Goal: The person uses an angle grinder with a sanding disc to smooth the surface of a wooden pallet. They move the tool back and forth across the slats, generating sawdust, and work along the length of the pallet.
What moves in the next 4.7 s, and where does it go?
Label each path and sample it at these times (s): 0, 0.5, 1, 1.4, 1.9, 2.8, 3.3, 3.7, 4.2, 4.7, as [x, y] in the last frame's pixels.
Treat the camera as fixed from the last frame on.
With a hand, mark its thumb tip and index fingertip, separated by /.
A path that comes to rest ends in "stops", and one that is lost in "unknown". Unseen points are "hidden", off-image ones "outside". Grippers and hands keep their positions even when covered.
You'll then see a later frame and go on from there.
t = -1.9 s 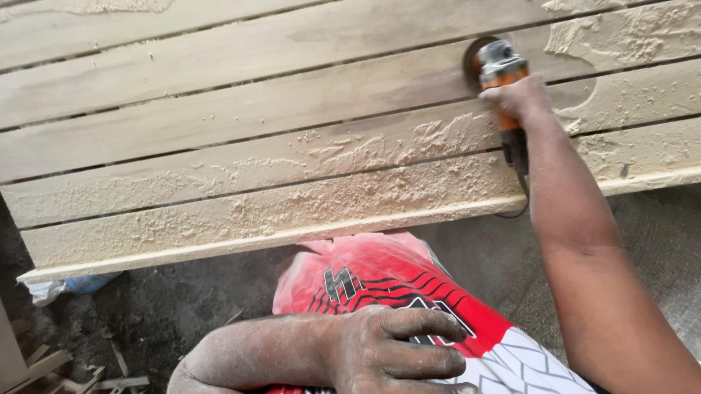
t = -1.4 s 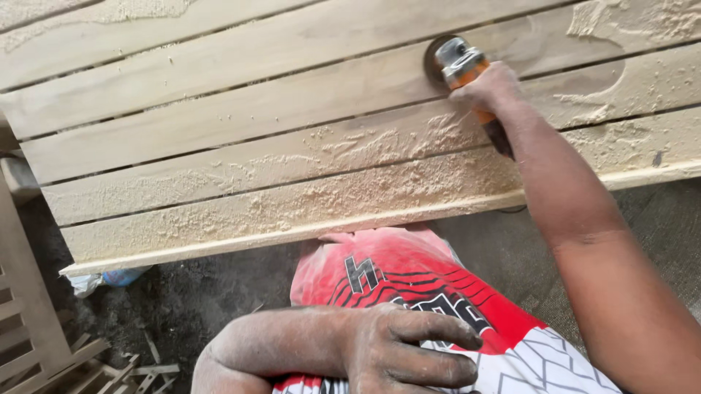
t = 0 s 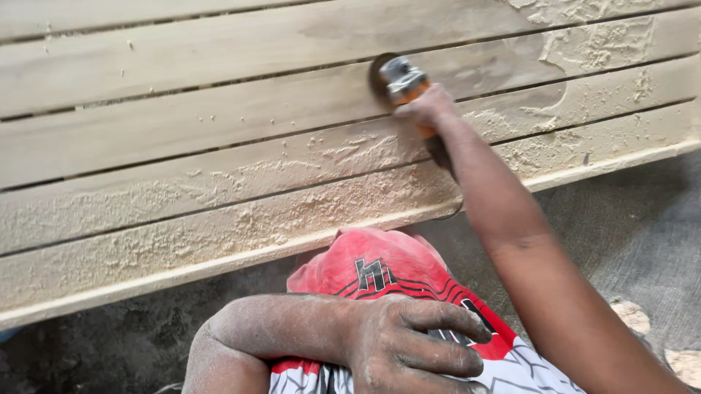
orange angle grinder: [415, 101] [439, 93] [409, 99] [382, 119] [463, 100] [457, 75] [440, 91] [437, 98] [408, 98] [438, 81]
left hand: outside/[465, 382] outside/[477, 389] outside outside outside/[492, 386] [513, 352]/[529, 335] [485, 387]/[510, 362] outside/[486, 377] outside/[485, 386] outside/[470, 381]
right hand: [398, 114]/[417, 103] [416, 99]/[433, 91] [393, 115]/[410, 100] [375, 137]/[387, 125] [447, 111]/[459, 101] [434, 93]/[449, 80] [426, 102]/[436, 86] [424, 106]/[437, 95] [398, 107]/[409, 95] [425, 93]/[438, 85]

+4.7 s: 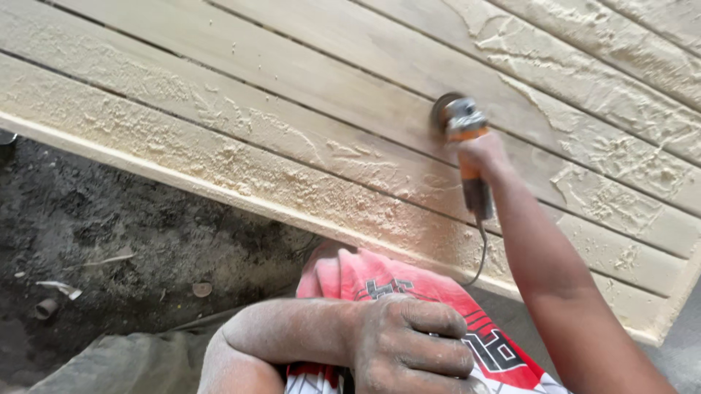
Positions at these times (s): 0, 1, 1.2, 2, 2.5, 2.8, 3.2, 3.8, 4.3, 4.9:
orange angle grinder: [468, 146] [428, 123] [400, 135] [501, 182] [486, 160] [470, 154] [470, 151] [457, 169] [489, 172] [466, 166]
left hand: outside/[463, 380] [426, 390]/[435, 380] outside/[434, 390] outside outside outside outside/[487, 388] [448, 389]/[477, 381] [460, 392]/[464, 382] [449, 363]/[456, 374]
right hand: [454, 149]/[465, 149] [409, 127]/[423, 126] [388, 143]/[404, 138] [485, 175]/[497, 174] [465, 157]/[479, 158] [453, 152]/[469, 153] [453, 151]/[464, 152] [448, 173]/[455, 165] [467, 171]/[483, 172] [450, 170]/[462, 168]

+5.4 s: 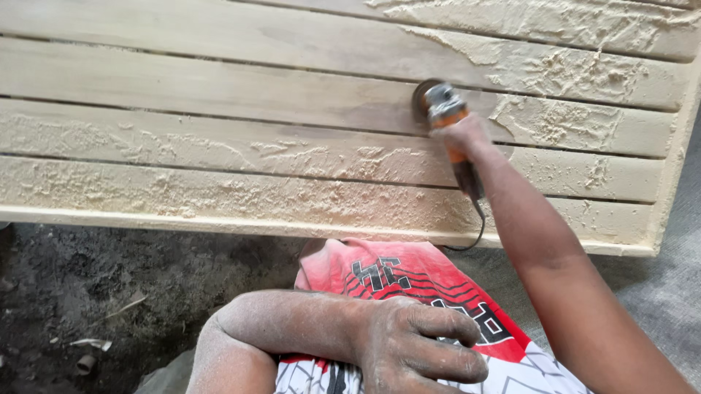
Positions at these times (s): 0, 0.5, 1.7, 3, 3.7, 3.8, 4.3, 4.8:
orange angle grinder: [450, 129] [445, 137] [409, 138] [533, 161] [371, 142] [385, 142] [505, 171] [410, 144]
left hand: [447, 390]/[455, 381] outside/[457, 382] outside/[459, 386] [468, 370]/[501, 362] [480, 364]/[499, 364] [478, 367]/[503, 364] [480, 374]/[497, 367] [507, 374]/[529, 376]
right hand: [429, 141]/[447, 133] [428, 142]/[444, 137] [397, 147]/[412, 139] [522, 149]/[531, 152] [370, 158]/[383, 148] [379, 159]/[395, 150] [491, 166]/[509, 171] [400, 161]/[417, 155]

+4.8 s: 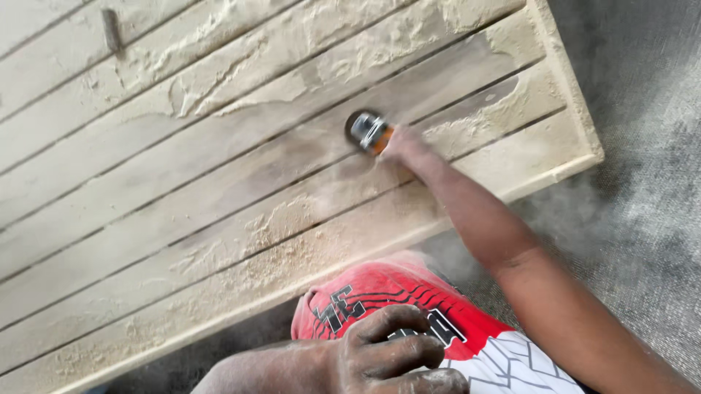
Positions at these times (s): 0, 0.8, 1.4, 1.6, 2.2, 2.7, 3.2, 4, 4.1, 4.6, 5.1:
orange angle grinder: [379, 138] [531, 94] [471, 76] [415, 116] [529, 104] [423, 95] [467, 104] [523, 83] [521, 87] [406, 142] [515, 117]
left hand: [434, 378]/[453, 373] [455, 353]/[459, 355] [448, 360]/[463, 357] [441, 366]/[460, 357] [490, 356]/[495, 359] [489, 351]/[511, 358] [480, 348]/[503, 355] [468, 335]/[493, 337] [462, 339]/[491, 341] [494, 356]/[482, 352] [477, 350]/[466, 341]
right hand: [378, 160]/[395, 141] [508, 100]/[528, 89] [444, 90]/[464, 65] [408, 141]/[430, 120] [512, 110]/[536, 98] [415, 120]/[442, 92] [457, 129]/[486, 107] [501, 77]/[530, 64] [500, 86]/[517, 77] [408, 154]/[422, 148] [495, 125]/[514, 111]

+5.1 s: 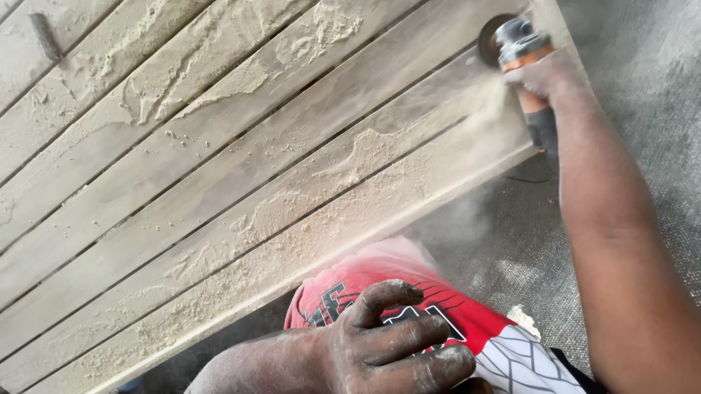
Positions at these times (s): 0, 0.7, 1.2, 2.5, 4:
orange angle grinder: [528, 76] [426, 136] [469, 123] [331, 196] [316, 168]
left hand: [470, 373]/[457, 366] [465, 391]/[467, 386] [460, 389]/[453, 392] outside/[360, 390] outside
right hand: [504, 87]/[527, 68] [423, 155]/[439, 148] [463, 146]/[481, 134] [342, 200]/[345, 191] [322, 184]/[336, 169]

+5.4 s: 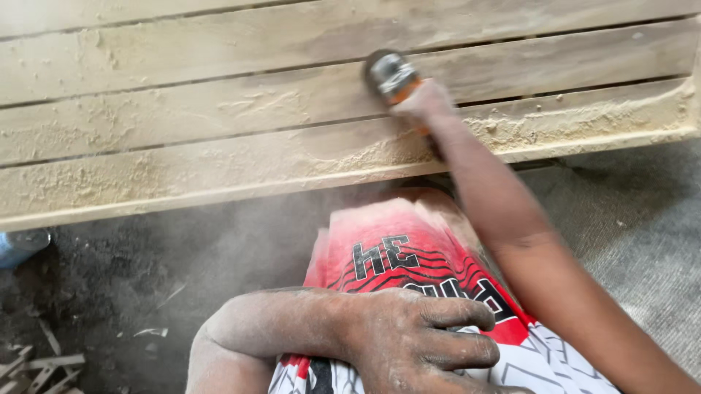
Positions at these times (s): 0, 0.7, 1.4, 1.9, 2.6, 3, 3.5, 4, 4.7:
orange angle grinder: [404, 95] [538, 113] [401, 125] [469, 105] [425, 118] [529, 116] [529, 96] [493, 112] [573, 92]
left hand: outside/[494, 384] [495, 346]/[542, 345] [502, 352]/[549, 336] [499, 351]/[534, 328] [503, 348]/[519, 333] [529, 347]/[526, 329] [533, 353]/[547, 348] [566, 354]/[589, 359] [570, 318]/[586, 316]
right hand: [395, 115]/[409, 103] [519, 105]/[533, 102] [395, 149]/[412, 133] [451, 112]/[476, 101] [411, 137]/[430, 126] [508, 116]/[530, 111] [504, 97]/[532, 91] [476, 126]/[495, 118] [554, 86]/[574, 83]

